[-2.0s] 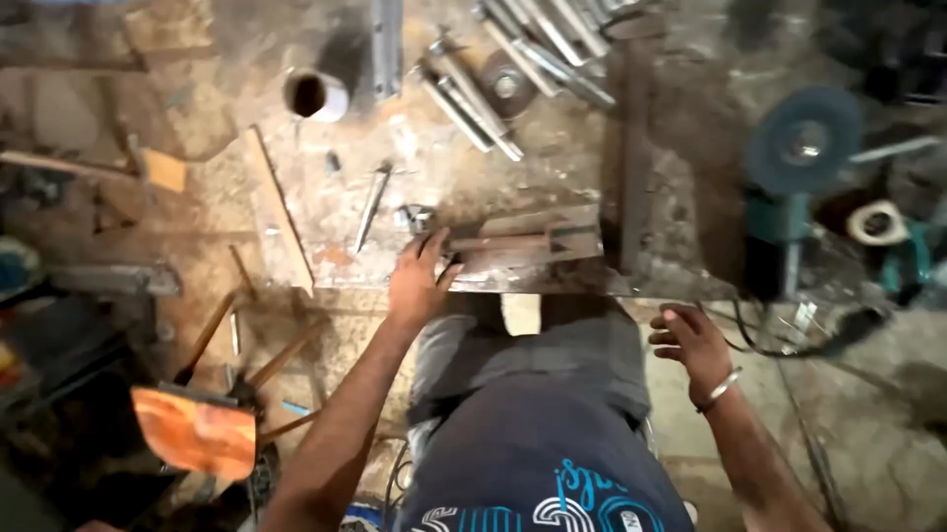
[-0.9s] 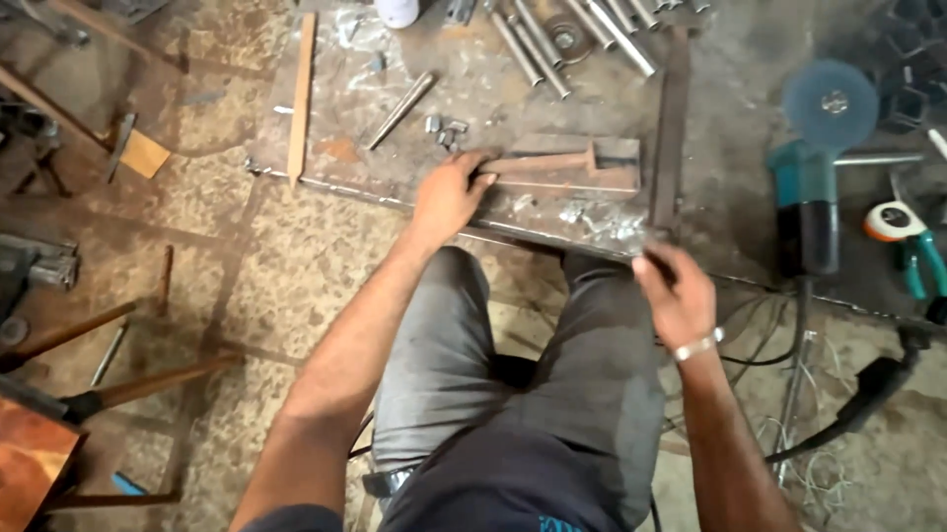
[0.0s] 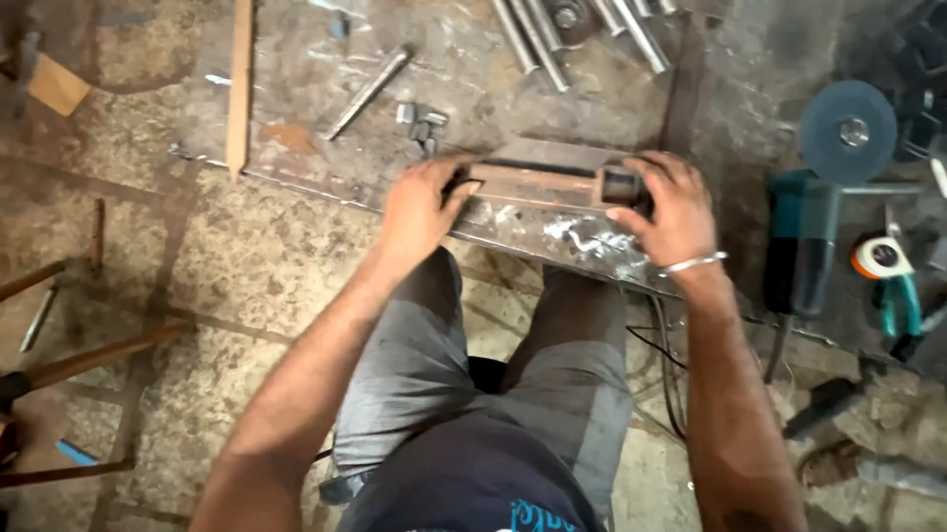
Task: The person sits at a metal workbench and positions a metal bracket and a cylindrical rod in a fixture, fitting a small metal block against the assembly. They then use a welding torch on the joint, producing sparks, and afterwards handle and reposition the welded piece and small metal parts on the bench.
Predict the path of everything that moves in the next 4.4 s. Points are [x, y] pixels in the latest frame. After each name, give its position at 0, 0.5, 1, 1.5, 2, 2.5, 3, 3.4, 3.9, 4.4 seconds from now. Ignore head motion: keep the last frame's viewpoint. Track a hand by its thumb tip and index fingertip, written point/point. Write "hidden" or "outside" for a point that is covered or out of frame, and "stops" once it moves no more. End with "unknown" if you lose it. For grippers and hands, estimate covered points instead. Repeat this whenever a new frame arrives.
rusty angle-cut rectangular tube bracket: [553, 171] [547, 173] [566, 173] [558, 173] [558, 174] [552, 176] [552, 178] [544, 180] [548, 180] [580, 173]
left hand: [478, 189]/[476, 159] [475, 188]/[473, 157] [485, 182]/[482, 156] [480, 185]/[480, 157] [478, 188]/[475, 160] [474, 187]/[472, 162] [472, 193]/[470, 160] [463, 196]/[463, 170] [473, 200]/[469, 170] [555, 190]/[559, 156]
right hand: [612, 217]/[631, 163] [606, 213]/[627, 158] [616, 217]/[643, 159] [608, 218]/[628, 156] [609, 214]/[628, 155] [603, 226]/[628, 167] [604, 228]/[623, 163] [598, 223]/[615, 166] [602, 222]/[619, 165] [659, 268]/[702, 231]

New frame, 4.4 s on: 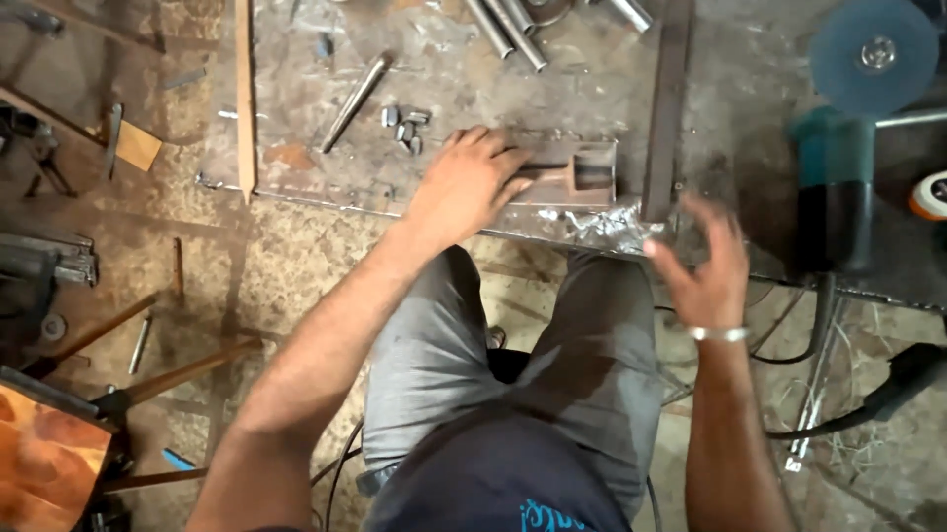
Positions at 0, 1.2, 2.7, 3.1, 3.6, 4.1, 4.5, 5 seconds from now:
rusty rod with square socket end: [536, 174] [532, 195] [516, 187] [585, 133] [613, 130] [605, 115] [599, 132] [540, 182]
rusty angle-cut rectangular tube bracket: [547, 163] [542, 177] [518, 176] [528, 191] [531, 202] [543, 181] [548, 187] [537, 201]
left hand: [525, 183]/[525, 149] [531, 208]/[534, 188] [452, 210]/[443, 176] [465, 226]/[447, 181] [428, 156]/[439, 155] [445, 178]/[435, 167] [515, 225]/[494, 149] [462, 204]/[449, 149]
right hand: [646, 246]/[685, 202] [629, 284]/[643, 257] [577, 205]/[570, 148] [612, 200]/[637, 166] [669, 166]/[657, 173] [647, 141]/[656, 135] [643, 165]/[647, 161] [594, 224]/[604, 169]

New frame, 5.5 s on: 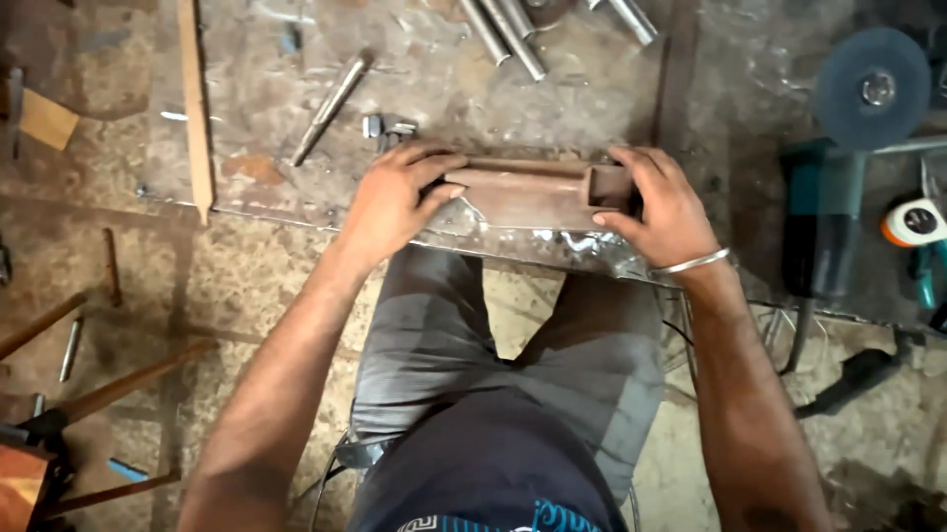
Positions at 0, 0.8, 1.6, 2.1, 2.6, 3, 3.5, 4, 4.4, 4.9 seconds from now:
rusty rod with square socket end: [536, 182] [540, 181] [541, 186] [544, 188] [541, 193] [548, 182] [582, 190] [580, 189] [559, 180] [550, 173]
rusty angle-cut rectangular tube bracket: [536, 201] [539, 201] [539, 206] [540, 209] [538, 214] [548, 203] [585, 213] [581, 213] [557, 200] [546, 195]
left hand: [462, 196]/[461, 158] [464, 190]/[463, 153] [454, 194]/[454, 167] [452, 199]/[454, 167] [458, 206]/[458, 173] [474, 203]/[472, 150] [572, 212]/[583, 180] [572, 209]/[582, 179] [490, 167]/[487, 140] [498, 249]/[489, 158]
right hand: [597, 219]/[616, 149] [601, 226]/[619, 165] [603, 224]/[618, 161] [601, 230]/[613, 159] [602, 227]/[607, 166] [639, 233]/[681, 163] [629, 313]/[658, 276] [620, 296]/[643, 261] [645, 253]/[672, 217] [592, 234]/[602, 154]

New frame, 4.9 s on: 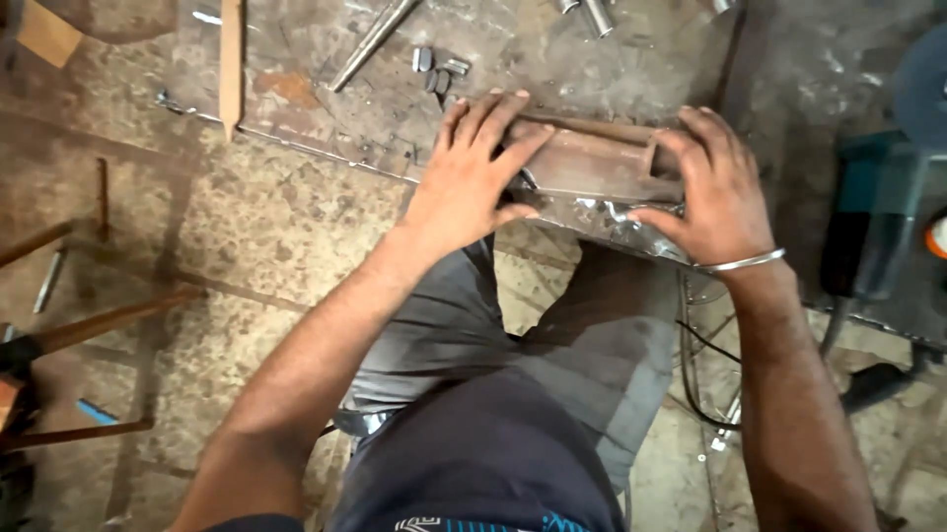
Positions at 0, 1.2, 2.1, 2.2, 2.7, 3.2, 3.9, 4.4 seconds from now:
rusty rod with square socket end: [604, 145] [623, 110] [613, 90] [614, 90] [604, 93] [598, 79] stops
rusty angle-cut rectangular tube bracket: [595, 168] [620, 148] [611, 127] [612, 127] [605, 129] [600, 118] stops
left hand: [532, 220]/[543, 118] [563, 173]/[564, 72] [562, 159]/[537, 54] [560, 158]/[529, 50] [564, 154]/[518, 30] [561, 143]/[482, 48] stops
right hand: [634, 218]/[665, 131] [661, 189]/[680, 80] [672, 169]/[661, 69] [666, 172]/[661, 72] [663, 171]/[658, 72] [668, 159]/[660, 67] stops

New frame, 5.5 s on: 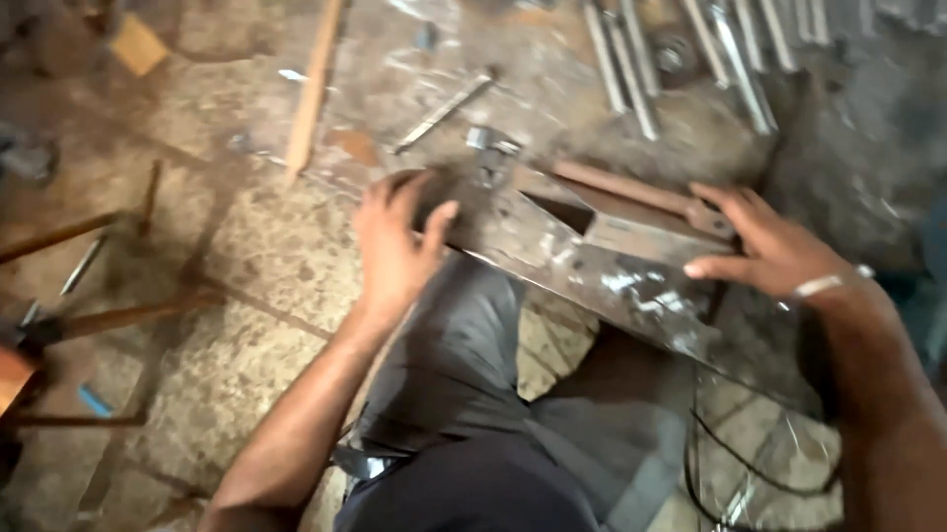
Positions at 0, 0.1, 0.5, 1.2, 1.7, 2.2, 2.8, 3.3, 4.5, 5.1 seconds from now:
rusty rod with square socket end: [641, 191] [639, 187] [619, 203] [614, 229] [651, 210] [651, 210] [651, 210] [651, 210] [642, 262] [644, 267]
rusty angle-cut rectangular tube bracket: [629, 226] [628, 221] [614, 230] [612, 254] [650, 238] [650, 238] [650, 238] [650, 238] [629, 278] [633, 285]
small grey metal channel block: hidden hidden outside outside hidden hidden outside outside [534, 259] [529, 259]
left hand: [452, 208]/[432, 175] [455, 206]/[434, 172] [498, 184]/[488, 154] [446, 146]/[437, 120] [548, 194]/[542, 151] [485, 226]/[493, 194] [465, 177]/[458, 155] [539, 205]/[536, 175] [535, 249]/[540, 268] [537, 247]/[537, 269]
right hand: [690, 274]/[706, 191] [685, 267]/[703, 187] [653, 284]/[696, 212] [622, 310]/[687, 250] [692, 390]/[775, 383] [845, 389]/[908, 383] outside outside [680, 307]/[707, 264] [693, 324]/[728, 276]

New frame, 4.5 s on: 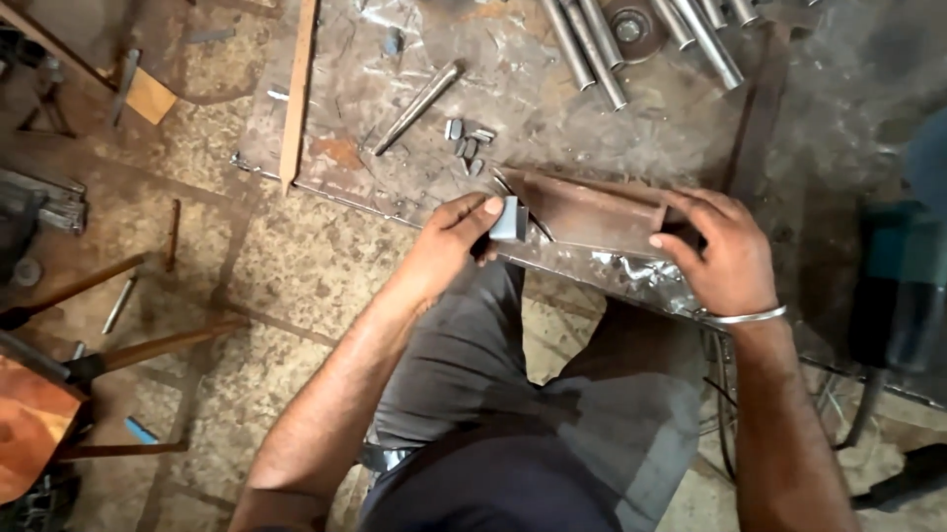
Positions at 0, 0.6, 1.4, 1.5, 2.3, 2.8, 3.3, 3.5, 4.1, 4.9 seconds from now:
rusty angle-cut rectangular tube bracket: [599, 222] [604, 228] [606, 237] [605, 238] [604, 240] [603, 242] [605, 239] [603, 241] [604, 237] [611, 240]
small grey metal channel block: [507, 219] [502, 219] [528, 213] [527, 210] [525, 203] [526, 196] [512, 192] [546, 214] [528, 199] [561, 205]
left hand: [497, 204]/[508, 223] [496, 200]/[503, 224] [539, 194]/[529, 209] [540, 193]/[526, 211] [551, 230]/[519, 198] [554, 218]/[525, 193] [537, 214]/[511, 192] [567, 236]/[539, 211] [554, 220]/[522, 202] [587, 228]/[557, 209]
right hand: [651, 241]/[670, 195] [667, 256]/[695, 204] [663, 260]/[690, 215] [662, 262]/[690, 217] [660, 264]/[687, 221] [658, 266]/[685, 223] [660, 264]/[686, 223] [657, 264]/[684, 223] [660, 262]/[687, 220] [666, 264]/[695, 223]

